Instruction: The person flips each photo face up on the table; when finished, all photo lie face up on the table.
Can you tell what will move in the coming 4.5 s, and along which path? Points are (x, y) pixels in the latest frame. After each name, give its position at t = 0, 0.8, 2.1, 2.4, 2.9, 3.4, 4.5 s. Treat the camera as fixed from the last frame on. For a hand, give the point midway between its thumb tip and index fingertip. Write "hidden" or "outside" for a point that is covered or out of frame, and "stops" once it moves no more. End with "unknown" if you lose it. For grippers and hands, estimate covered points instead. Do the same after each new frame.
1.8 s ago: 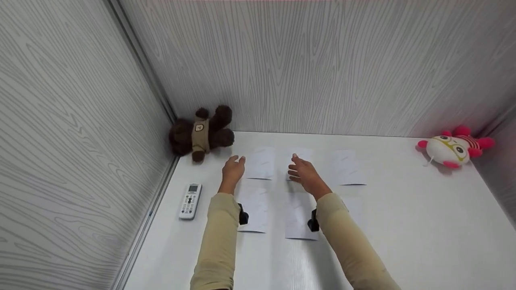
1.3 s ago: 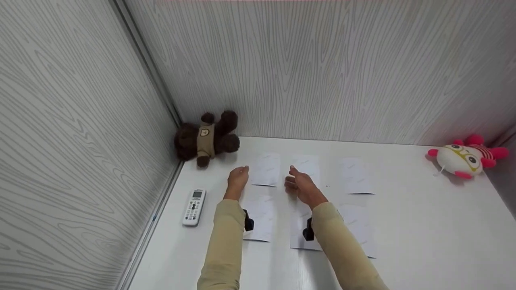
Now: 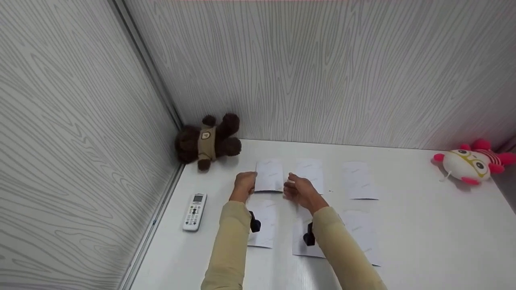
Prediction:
family group photo: (269, 176) (271, 174) (282, 166) (279, 155) (274, 153) (274, 157) (269, 172)
left hand: (253, 173) (255, 172) (268, 159) (278, 154) (268, 153) (261, 151) (253, 165)
right hand: (285, 172) (286, 172) (286, 166) (279, 163) (269, 163) (289, 154) (278, 174)

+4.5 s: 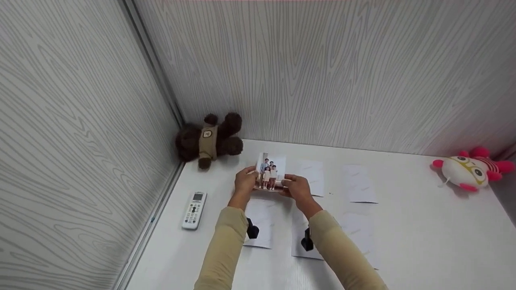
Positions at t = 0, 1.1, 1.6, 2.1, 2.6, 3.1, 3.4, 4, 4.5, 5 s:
left hand: (254, 165) (243, 164) (275, 158) (287, 167) (292, 170) (295, 171) (295, 174) (296, 172) (298, 168) (299, 166)
right hand: (279, 174) (291, 169) (330, 166) (330, 173) (326, 174) (325, 176) (325, 176) (326, 175) (333, 168) (328, 166)

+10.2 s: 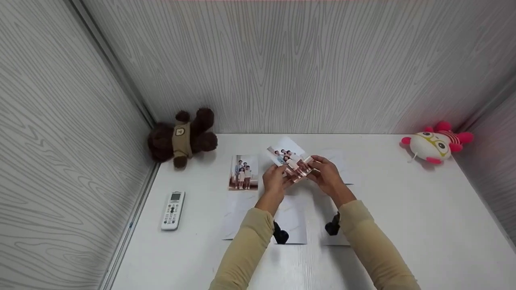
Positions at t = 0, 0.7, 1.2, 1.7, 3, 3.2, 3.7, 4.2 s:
family group photo: (291, 159) (289, 162) (284, 172) stops
left hand: (283, 159) (271, 164) (265, 173) (265, 170) (295, 159) (300, 161) (308, 162) (315, 164)
right hand: (306, 156) (299, 160) (295, 167) (294, 169) (339, 154) (345, 155) (351, 158) (347, 160)

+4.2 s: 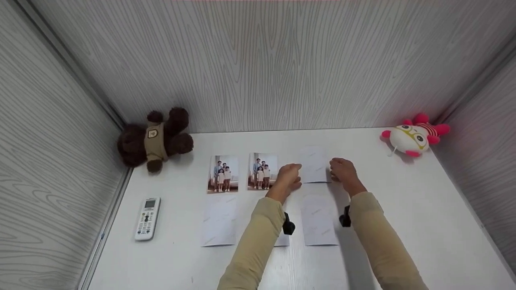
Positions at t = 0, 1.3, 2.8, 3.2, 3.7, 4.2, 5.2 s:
portrait photo of a man: (314, 164) (310, 166) (311, 167) (310, 167) (309, 169) (299, 162) (306, 172)
right hand: (328, 156) (327, 158) (323, 155) (322, 156) (316, 157) (321, 154) (311, 156)

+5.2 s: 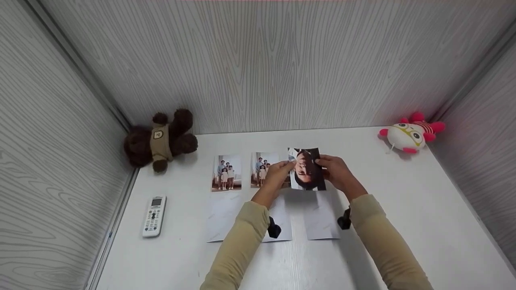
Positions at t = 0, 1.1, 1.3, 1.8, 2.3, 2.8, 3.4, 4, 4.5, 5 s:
portrait photo of a man: (306, 169) (302, 166) (303, 169) (303, 166) (301, 159) (297, 159) (299, 163) (304, 160) (308, 161) (307, 163)
right hand: (311, 154) (315, 149) (315, 151) (315, 154) (317, 156) (316, 157) (312, 158) (317, 160) stops

